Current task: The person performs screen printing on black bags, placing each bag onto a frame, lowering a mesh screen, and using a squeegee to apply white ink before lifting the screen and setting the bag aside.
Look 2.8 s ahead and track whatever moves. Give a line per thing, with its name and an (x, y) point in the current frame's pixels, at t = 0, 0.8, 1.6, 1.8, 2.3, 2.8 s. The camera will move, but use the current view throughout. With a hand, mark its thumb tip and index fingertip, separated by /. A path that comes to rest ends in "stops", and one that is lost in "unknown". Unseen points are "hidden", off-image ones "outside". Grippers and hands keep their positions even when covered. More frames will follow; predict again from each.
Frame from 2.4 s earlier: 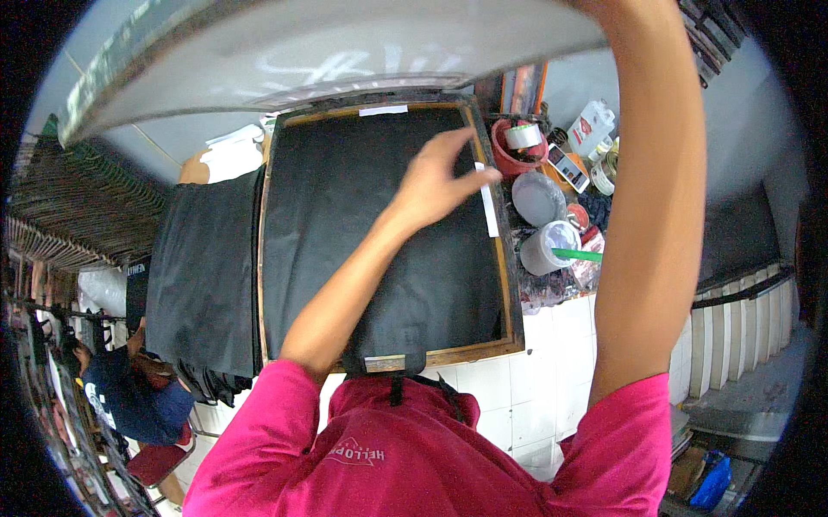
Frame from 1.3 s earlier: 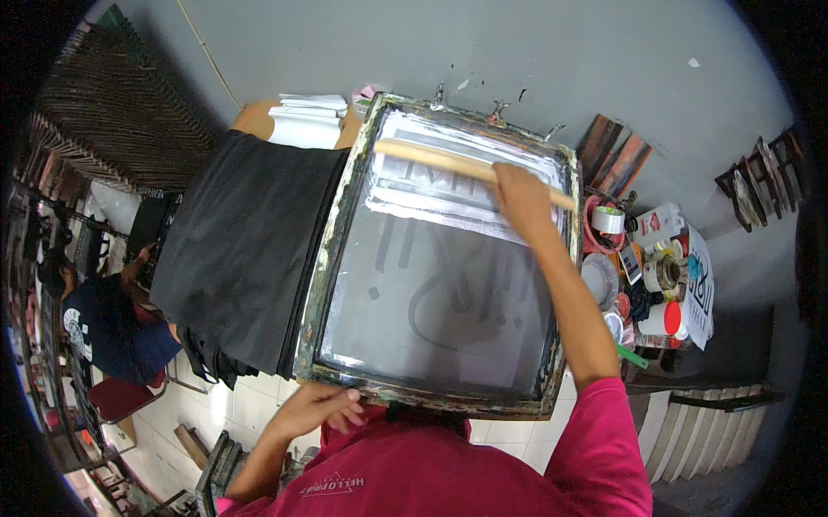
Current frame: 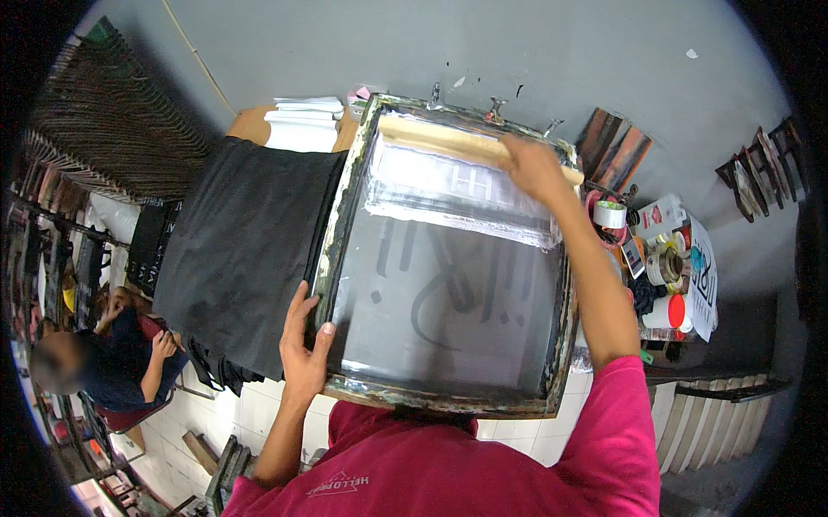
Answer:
wooden squeegee: (476, 149) (476, 158) (470, 214) (475, 195) (475, 121) (494, 127)
left hand: (330, 323)/(315, 296) (416, 153)/(406, 137) (372, 288)/(341, 217) (348, 395)/(303, 320) (344, 393)/(300, 328) (337, 401)/(262, 353)
right hand: (500, 162)/(506, 148) (494, 177)/(523, 167) (512, 228)/(520, 215) (511, 211)/(527, 201) (499, 145)/(512, 117) (563, 133)/(584, 91)

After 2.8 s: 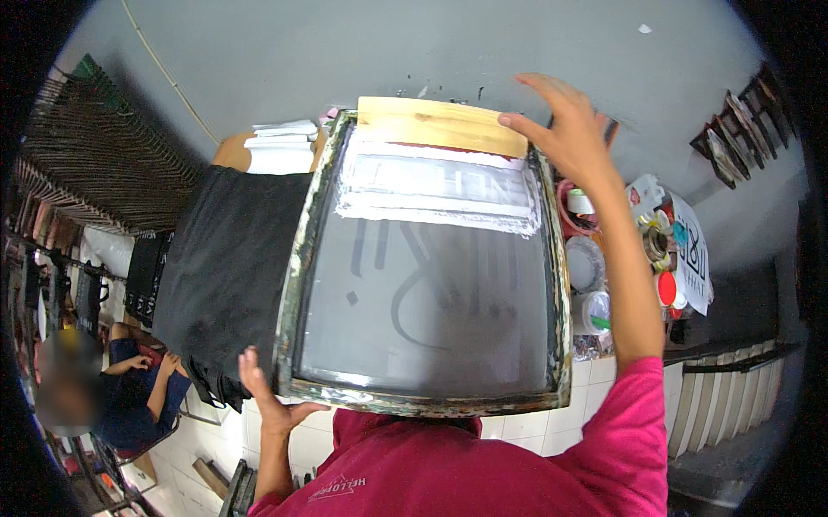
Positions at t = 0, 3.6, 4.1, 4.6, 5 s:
mesh printing screen with frame: (427, 258) hidden hidden (461, 59) (435, 239)
black fabric bag: (233, 269) (430, 275) (427, 273) (427, 274) (450, 379)
left hand: (328, 406)/(251, 361) (531, 219)/(492, 160) (532, 213)/(489, 154) (535, 200)/(529, 183) (314, 357)/(322, 307)

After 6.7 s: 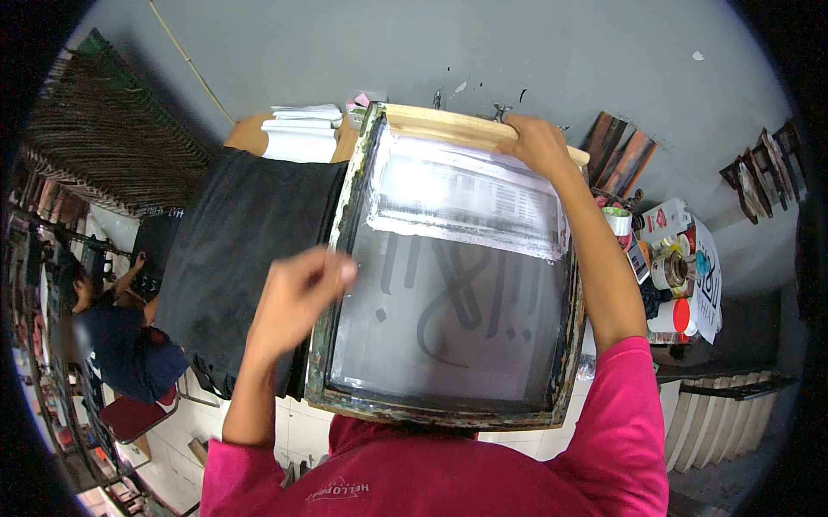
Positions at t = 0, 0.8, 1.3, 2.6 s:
mesh printing screen with frame: (453, 274) (453, 274) (453, 274) (471, 302)
wooden squeegee: (479, 134) (469, 198) (468, 235) (558, 214)
left hand: (351, 269)/(347, 276) (399, 195)/(392, 178) (369, 273)/(351, 217) (287, 439)/(190, 345)
right hand: (498, 149)/(510, 129) (487, 215)/(521, 204) (511, 253)/(509, 235) (651, 351)/(691, 288)

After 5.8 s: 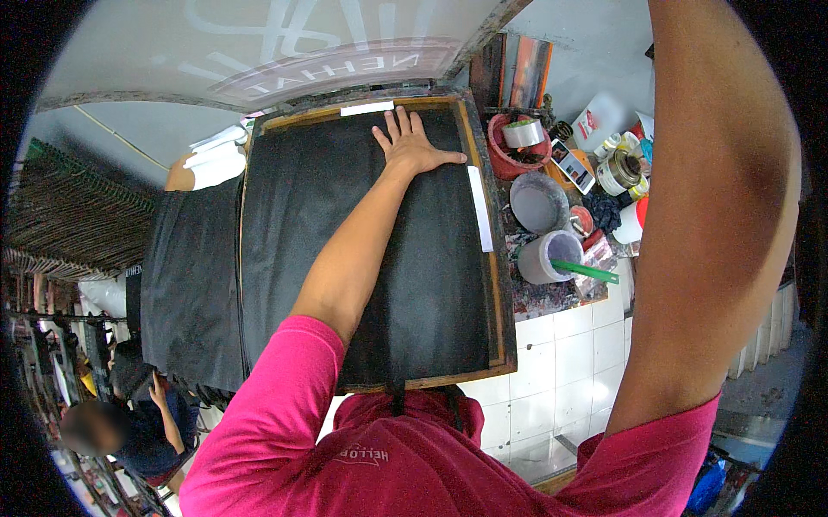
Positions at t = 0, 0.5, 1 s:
left hand: (464, 164)/(409, 112) (467, 159)/(411, 109) (375, 99)/(364, 78)

